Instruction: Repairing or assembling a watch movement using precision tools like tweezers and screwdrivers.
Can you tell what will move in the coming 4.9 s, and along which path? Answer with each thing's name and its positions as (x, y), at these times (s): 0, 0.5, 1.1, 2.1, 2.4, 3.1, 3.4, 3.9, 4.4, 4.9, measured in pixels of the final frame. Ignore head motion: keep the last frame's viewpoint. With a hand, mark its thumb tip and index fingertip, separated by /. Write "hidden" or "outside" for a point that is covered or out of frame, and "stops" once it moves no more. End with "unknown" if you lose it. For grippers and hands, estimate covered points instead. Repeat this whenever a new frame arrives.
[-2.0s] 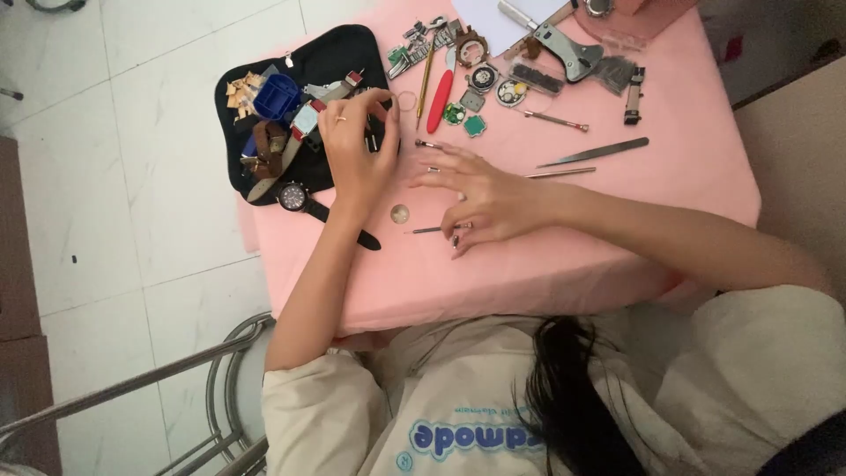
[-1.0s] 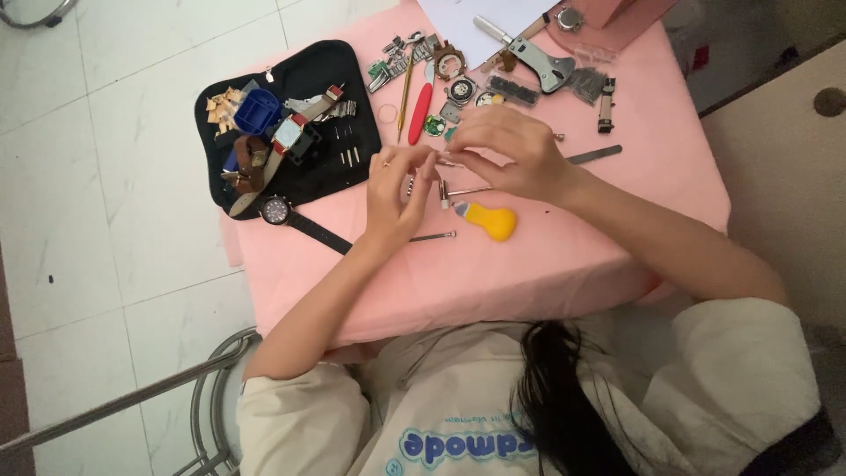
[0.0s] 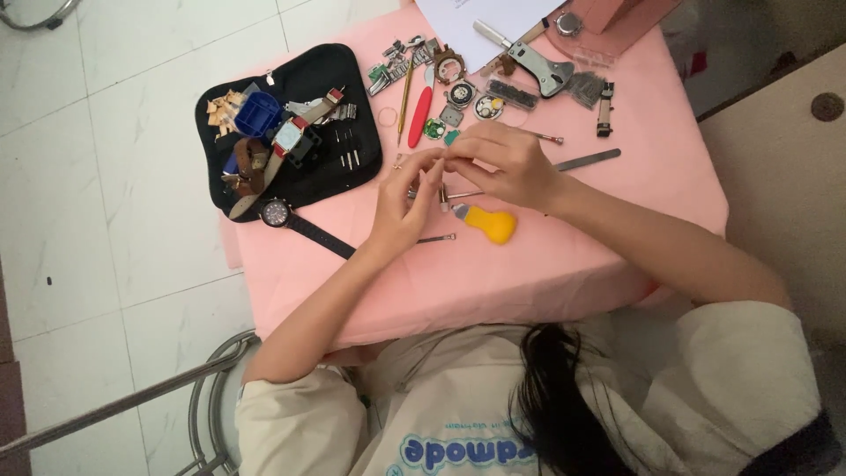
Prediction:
right hand: (449, 157)/(449, 156) (439, 156)/(441, 148) (438, 165)/(441, 145) (439, 153)/(440, 150) (431, 163)/(434, 151) (435, 159)/(438, 148) (436, 154)/(441, 149) (437, 155)/(442, 151) (435, 157)/(440, 154) (431, 164)/(438, 161)

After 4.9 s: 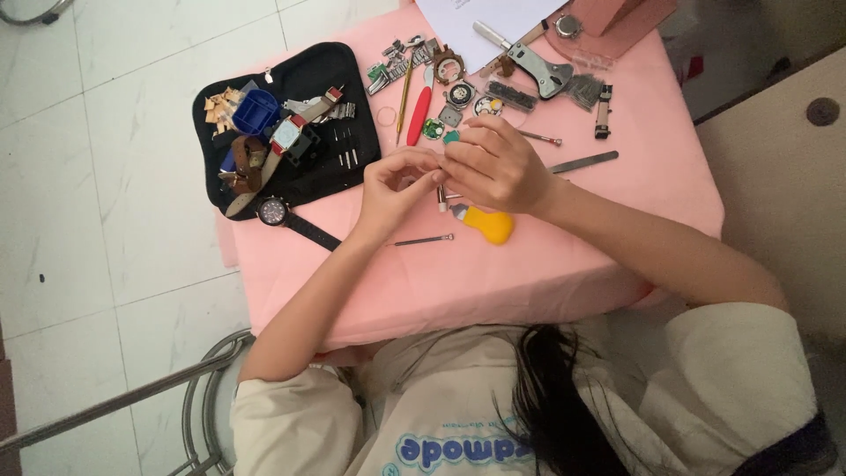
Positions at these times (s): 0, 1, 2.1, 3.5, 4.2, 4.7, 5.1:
left hand: (444, 175)/(440, 166) (442, 170)/(437, 167) (440, 173)/(440, 165) (437, 166)/(441, 158) (421, 167)/(437, 163) (433, 175)/(442, 164) (426, 173)/(440, 166)

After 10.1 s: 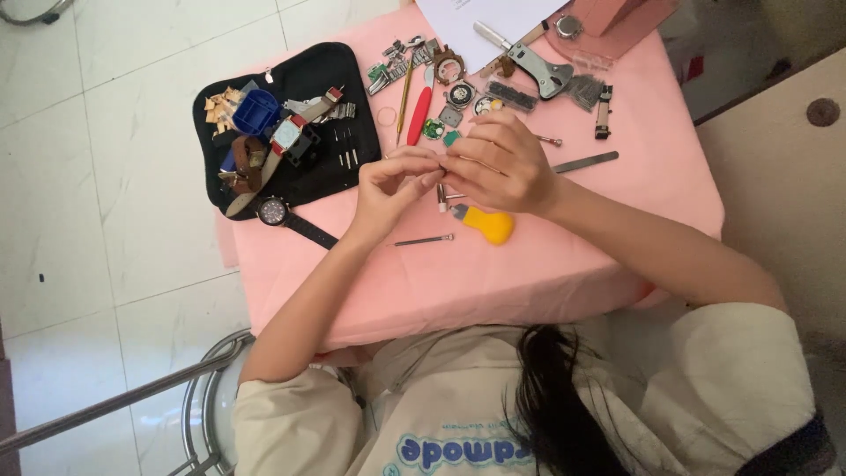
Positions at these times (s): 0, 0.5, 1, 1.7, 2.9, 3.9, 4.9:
left hand: (435, 178)/(442, 165) (446, 183)/(444, 168) (445, 182)/(449, 169) (438, 184)/(440, 174) (440, 184)/(436, 178) (417, 163)/(434, 167) (435, 170)/(433, 165)

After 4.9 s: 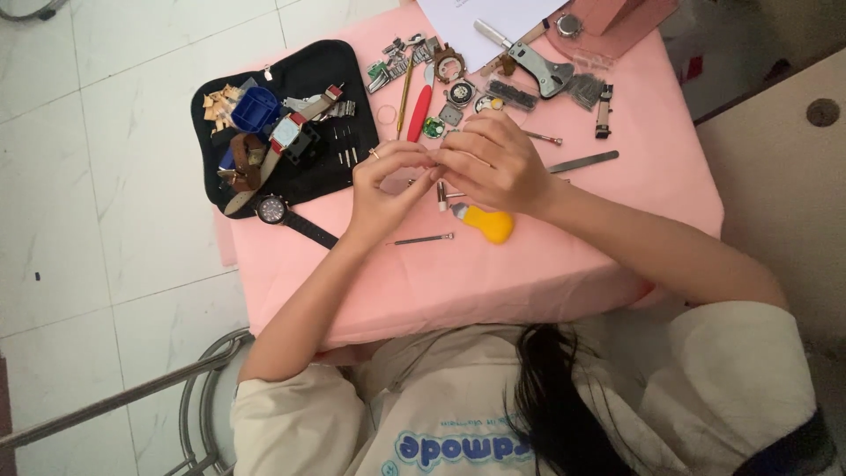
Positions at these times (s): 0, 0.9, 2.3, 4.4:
small metal watch movement: (436, 163) (432, 163) (438, 169) (452, 177)
left hand: (438, 169)/(435, 164) (427, 162)/(431, 158) (434, 172)/(437, 168) (451, 180)/(452, 172)
right hand: (432, 161)/(435, 154) (432, 182)/(443, 152) (435, 185)/(435, 147) unknown

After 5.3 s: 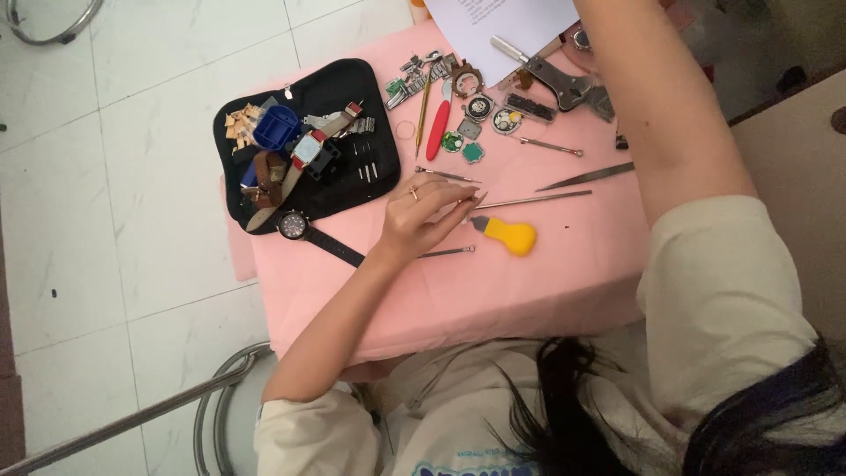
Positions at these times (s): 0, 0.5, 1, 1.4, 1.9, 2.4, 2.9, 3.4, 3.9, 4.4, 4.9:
small metal watch movement: (475, 197) (479, 201) (477, 197) (477, 193) (474, 185) (471, 179) stops
left hand: (473, 195)/(475, 190) (478, 199)/(475, 196) (476, 195)/(476, 191) (476, 194)/(475, 189) (470, 190)/(468, 182) (442, 156)/(437, 143) (469, 184)/(446, 128) (463, 183)/(445, 136) (459, 184)/(445, 142) (458, 188)/(445, 143) (463, 190)/(444, 142)

